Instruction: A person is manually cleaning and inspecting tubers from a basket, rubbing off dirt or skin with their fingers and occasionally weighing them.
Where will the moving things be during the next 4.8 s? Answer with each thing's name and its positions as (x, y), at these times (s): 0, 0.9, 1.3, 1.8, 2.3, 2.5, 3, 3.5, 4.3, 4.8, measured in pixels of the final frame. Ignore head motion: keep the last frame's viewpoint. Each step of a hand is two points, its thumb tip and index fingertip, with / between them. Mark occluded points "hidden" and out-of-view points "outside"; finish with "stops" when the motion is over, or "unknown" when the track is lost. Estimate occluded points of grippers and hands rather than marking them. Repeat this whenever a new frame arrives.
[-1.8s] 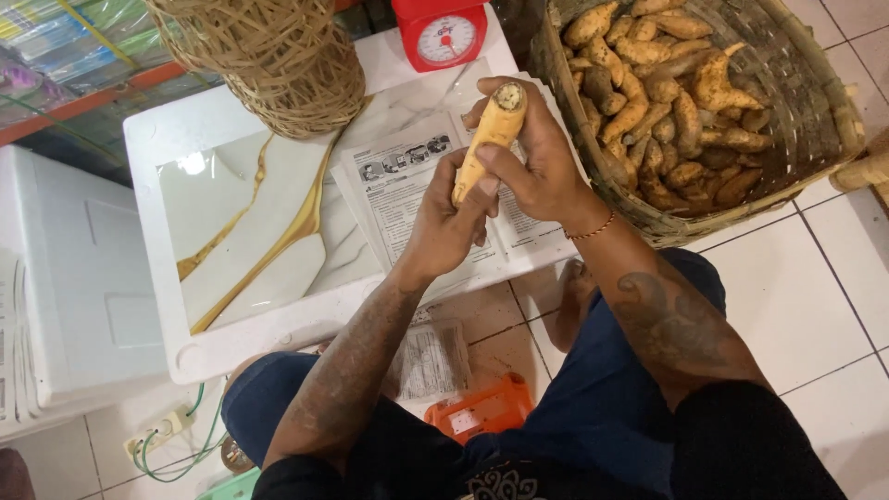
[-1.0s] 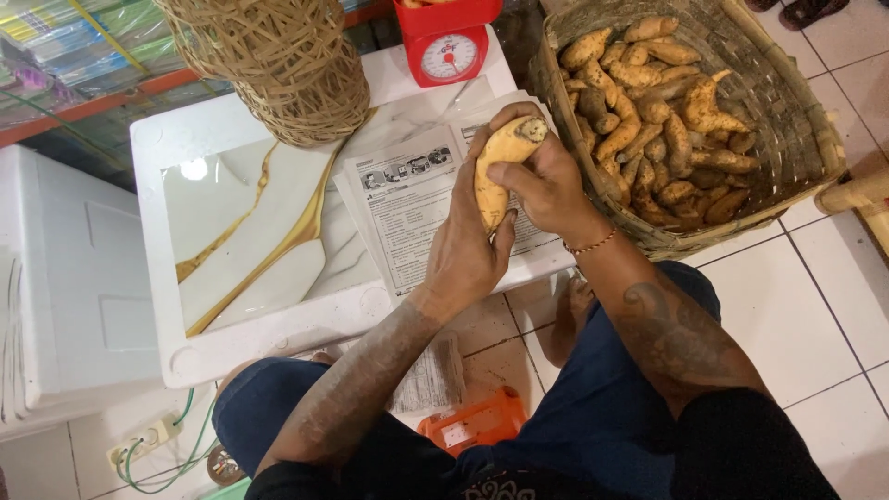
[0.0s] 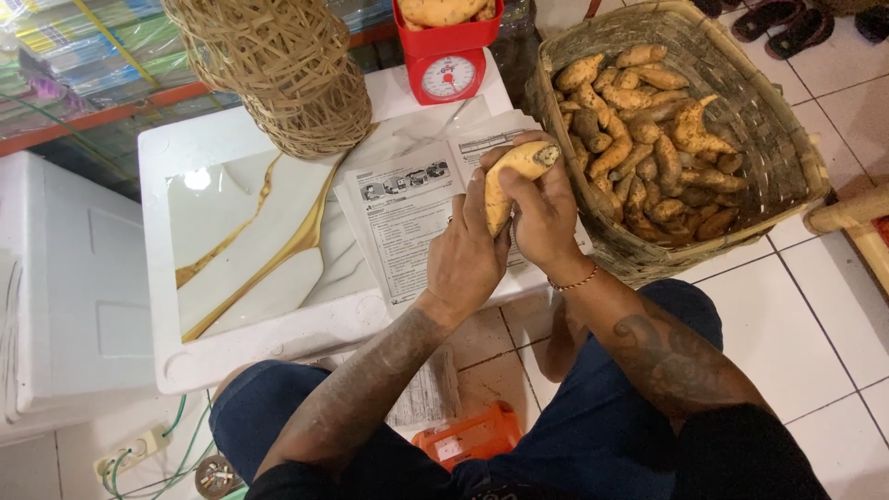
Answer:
curved orange sweet potato: (508, 178) (511, 177) (501, 177) (500, 183) (513, 195) (512, 193) (512, 197) (515, 206) (498, 190) (502, 197)
left hand: (509, 225)/(478, 171) (492, 231)/(476, 175) (501, 227)/(466, 168) (508, 235)/(480, 174) (502, 212)/(515, 206) (495, 209)/(513, 205) (492, 205)/(516, 216) (499, 215)/(518, 219) (474, 189)/(492, 214) (477, 192)/(492, 212)
right hand: (507, 168)/(516, 140) (493, 168)/(515, 151) (484, 175)/(504, 147) (491, 178)/(508, 142) (527, 154)/(520, 141) (526, 159)/(515, 136) (518, 165)/(512, 140) (530, 155)/(514, 151) (496, 181)/(489, 144) (510, 168)/(490, 154)

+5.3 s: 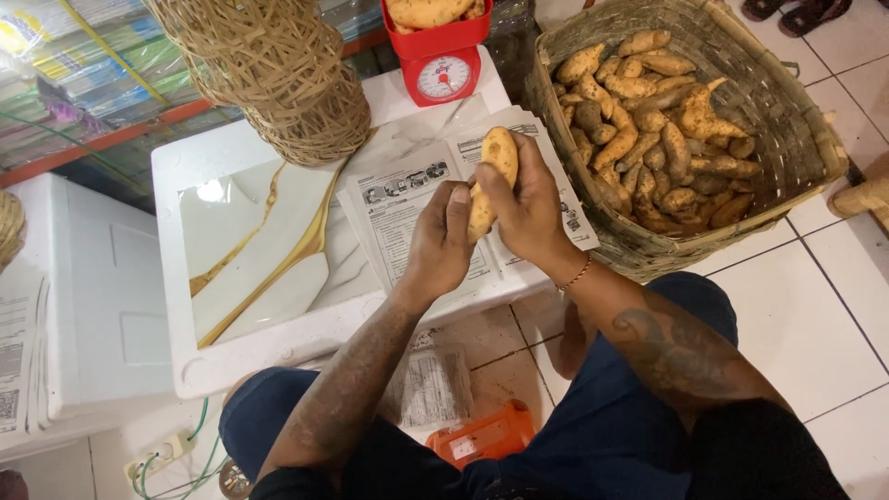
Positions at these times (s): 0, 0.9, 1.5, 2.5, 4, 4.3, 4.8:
left hand: (458, 192)/(480, 201) (461, 184)/(484, 204) (484, 196)/(492, 184) (491, 232)/(487, 200) (494, 246)/(485, 242) (500, 245)/(485, 232) (495, 237)/(482, 223)
right hand: (490, 168)/(489, 144) (481, 185)/(478, 139) (492, 163)/(471, 143) (510, 142)/(498, 134) (484, 175)/(503, 120) (505, 143)/(501, 127) (501, 146)/(499, 116)

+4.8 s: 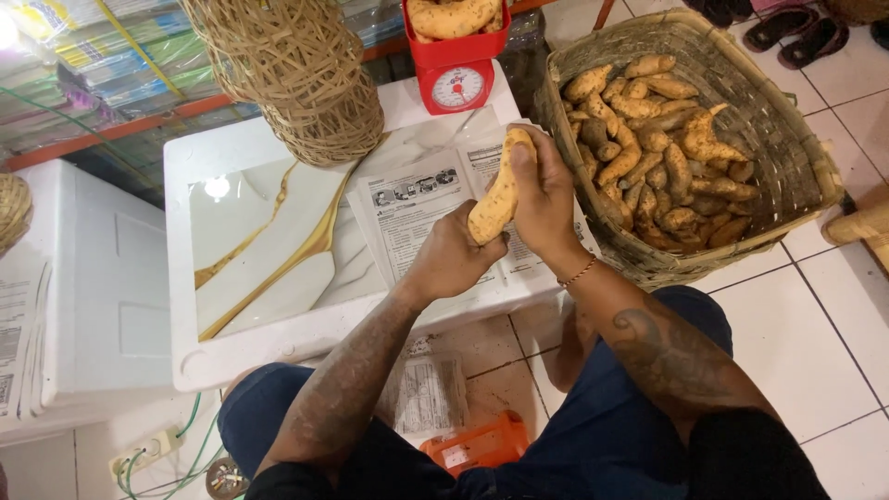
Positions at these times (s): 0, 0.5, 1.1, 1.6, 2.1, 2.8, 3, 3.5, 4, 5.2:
curved orange sweet potato: (501, 192) (517, 198) (504, 195) (502, 205) (502, 211) (490, 207) (498, 212) (497, 208) (483, 168) (449, 167)
left hand: (504, 242)/(491, 228) (512, 257)/(503, 249) (510, 236)/(485, 211) (508, 240)/(482, 216) (497, 232)/(480, 213) (493, 230)/(481, 218) (488, 223)/(495, 218) (473, 209)/(503, 218) (456, 170)/(498, 193) (449, 169)/(470, 166)
right hand: (516, 153)/(515, 125) (570, 136)/(503, 155) (482, 196)/(501, 144) (490, 188)/(495, 173) (500, 183)/(499, 186) (510, 171)/(485, 165) (519, 166)/(498, 171) (516, 169)/(501, 157) (496, 130)/(502, 79) (468, 162)/(443, 90)

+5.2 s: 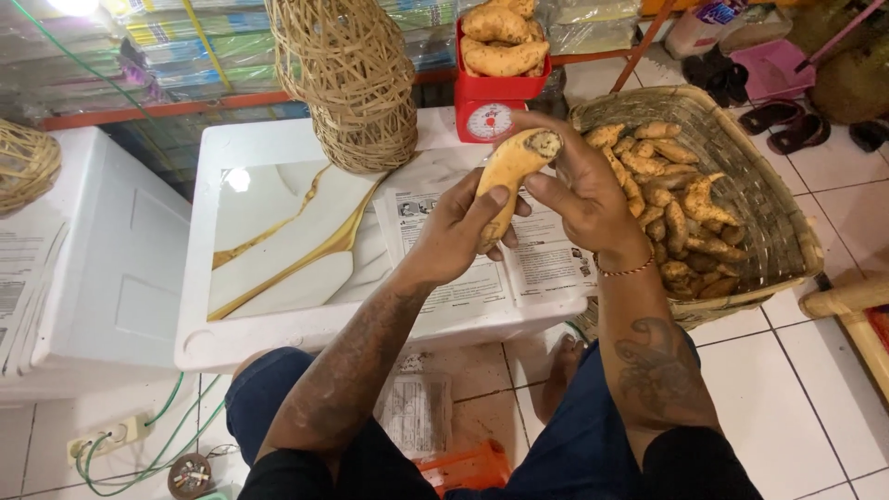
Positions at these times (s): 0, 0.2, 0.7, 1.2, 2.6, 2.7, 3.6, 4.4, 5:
curved orange sweet potato: (504, 179) (485, 189) (495, 202) (498, 209) (487, 224) (481, 222) (493, 216) (495, 199) (499, 199)
left hand: (504, 181)/(517, 184) (497, 173)/(504, 194) (500, 179)/(514, 199) (506, 187)/(515, 189) (469, 177)/(507, 232) (468, 172)/(505, 227) (492, 194)/(514, 202) (512, 209)/(510, 192) (502, 207)/(514, 165)
right hand: (527, 175)/(514, 112) (509, 191)/(490, 138) (513, 194)/(489, 143) (520, 201)/(495, 155) (500, 179)/(487, 149) (490, 188)/(485, 141) (519, 164)/(501, 140) (504, 172)/(499, 149) (528, 168)/(519, 143)

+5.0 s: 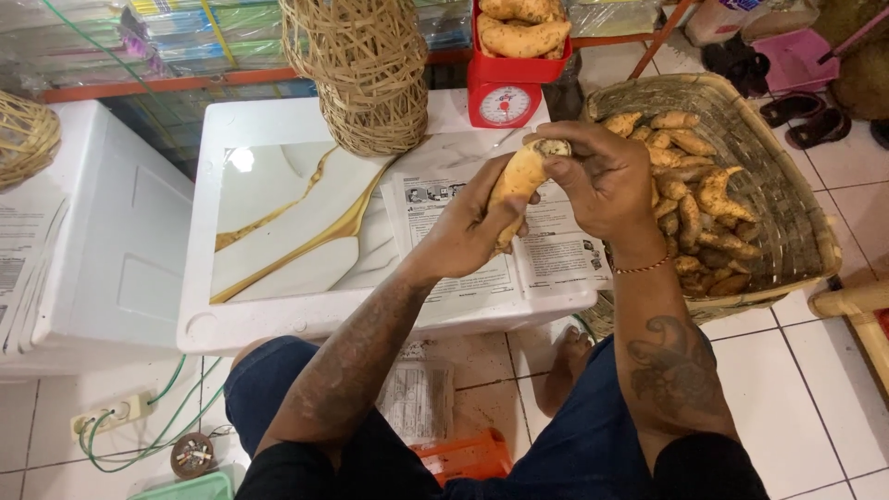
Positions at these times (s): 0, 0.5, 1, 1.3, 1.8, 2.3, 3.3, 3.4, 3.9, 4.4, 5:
curved orange sweet potato: (515, 189) (514, 195) (506, 184) (488, 191) (478, 189) (483, 189) (477, 186) (478, 189) (487, 207) (483, 203) (487, 195)
left hand: (518, 198)/(531, 154) (519, 212)/(529, 160) (515, 195)/(453, 101) (510, 196)/(451, 93) (504, 198)/(457, 98) (502, 197)/(471, 112) (500, 176)/(465, 127) (482, 165)/(473, 140) (480, 160)/(487, 155) (464, 152)/(477, 140) (507, 191)/(486, 124)
right hand: (548, 158)/(540, 131) (541, 193)/(547, 168) (537, 203)/(512, 168) (514, 224)/(480, 183) (487, 232)/(463, 193) (488, 226)/(469, 199) (484, 212)/(498, 174) (482, 217)/(495, 176) (481, 248)/(474, 235) (486, 228)/(461, 212) (508, 227)/(483, 210)

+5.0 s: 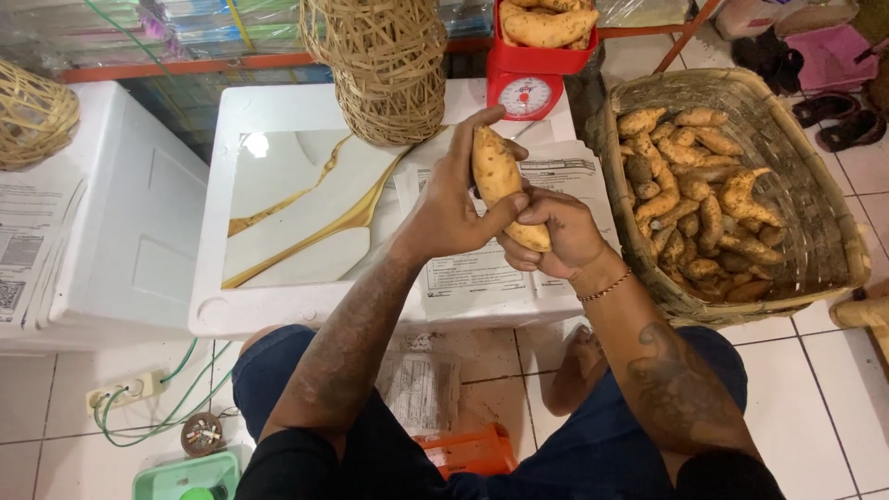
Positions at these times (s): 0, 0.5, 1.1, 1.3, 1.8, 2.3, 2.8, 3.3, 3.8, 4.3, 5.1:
curved orange sweet potato: (501, 190) (498, 188) (497, 190) (495, 193) (495, 196) (496, 188) (505, 198) (523, 206) (514, 204) (489, 204) (493, 187)
left hand: (523, 187)/(504, 116) (511, 174)/(504, 122) (522, 180)/(504, 133) (494, 145)/(496, 141) (491, 154)/(505, 156) (496, 157)/(509, 139) (502, 166)/(521, 144) (516, 198)/(528, 151) (492, 166)/(524, 150) (465, 138)/(497, 141) (490, 148)/(495, 152)
right hand: (522, 224)/(497, 205) (521, 220)/(489, 203) (518, 226)/(500, 217) (482, 244)/(482, 225) (482, 250)/(485, 226) (485, 247)/(492, 242) (493, 261)/(491, 247) (539, 279)/(504, 262) (521, 276)/(493, 248) (481, 238)/(480, 230) (496, 219)/(503, 190)

